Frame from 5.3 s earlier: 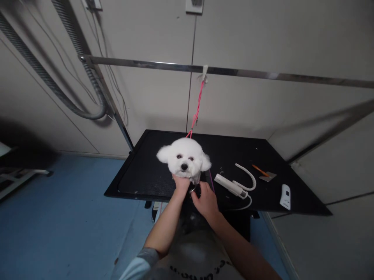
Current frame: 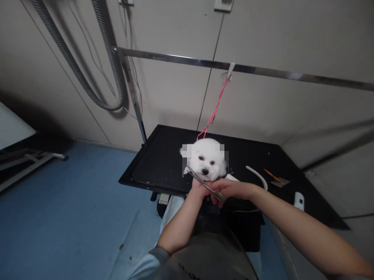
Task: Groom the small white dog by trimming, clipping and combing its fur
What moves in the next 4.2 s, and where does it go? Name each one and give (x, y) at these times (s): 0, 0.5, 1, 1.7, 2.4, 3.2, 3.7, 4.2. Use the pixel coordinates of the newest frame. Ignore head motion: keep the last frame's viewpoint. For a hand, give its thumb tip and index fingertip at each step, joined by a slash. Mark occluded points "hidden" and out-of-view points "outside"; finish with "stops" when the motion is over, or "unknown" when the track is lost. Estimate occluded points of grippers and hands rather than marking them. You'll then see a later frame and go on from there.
small white dog: (206, 160) (205, 161) (205, 161) (203, 159) (204, 162) (194, 159) (189, 158) (183, 160)
purple metal comb: hidden hidden (220, 213) (218, 194) (178, 202) (219, 197) (214, 217) (255, 203)
right hand: (217, 203)/(207, 200) (215, 206)/(207, 202) (210, 215)/(203, 206) (217, 204)/(218, 207) (204, 230)/(195, 222) (223, 216)/(219, 210) (231, 239)/(227, 240) (259, 224)/(255, 221)

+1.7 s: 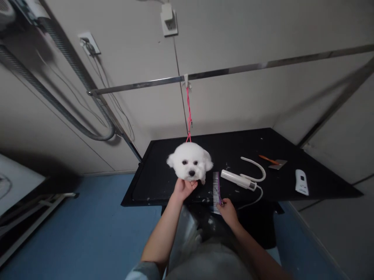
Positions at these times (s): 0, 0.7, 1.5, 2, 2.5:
small white dog: (190, 163) (192, 165) (185, 165) (177, 165) (174, 168)
purple metal comb: (217, 192) (170, 209) (216, 195) (215, 216) (253, 192)
left hand: (189, 174)/(191, 175) (192, 173)/(196, 170) (202, 172)/(200, 169) (198, 168)/(198, 171) (190, 181)/(186, 180)
right hand: (217, 203)/(219, 205) (199, 231)/(190, 225) (224, 213)/(219, 209) (234, 235)/(231, 237) (259, 212)/(257, 210)

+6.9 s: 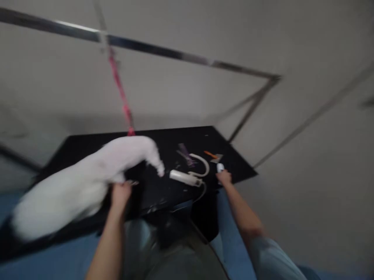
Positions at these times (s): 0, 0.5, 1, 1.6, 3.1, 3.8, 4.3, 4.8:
small white dog: hidden (102, 171) (100, 170) (106, 168) hidden (137, 176) (143, 175) (144, 172)
right hand: (216, 165)/(221, 161) (132, 179)/(130, 186) (129, 191)/(126, 190) (131, 194)/(121, 192) (166, 212)/(162, 203) (113, 239)/(115, 237) (118, 222)/(118, 225) (121, 220)/(122, 226)

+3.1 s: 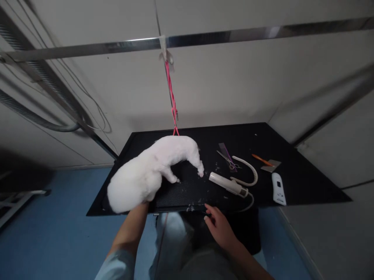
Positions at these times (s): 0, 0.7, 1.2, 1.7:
small white dog: hidden (181, 173) (187, 175) (189, 171)
right hand: (207, 215)/(202, 205) (162, 226)/(162, 224) (166, 213)/(166, 216) (168, 213)/(169, 219)

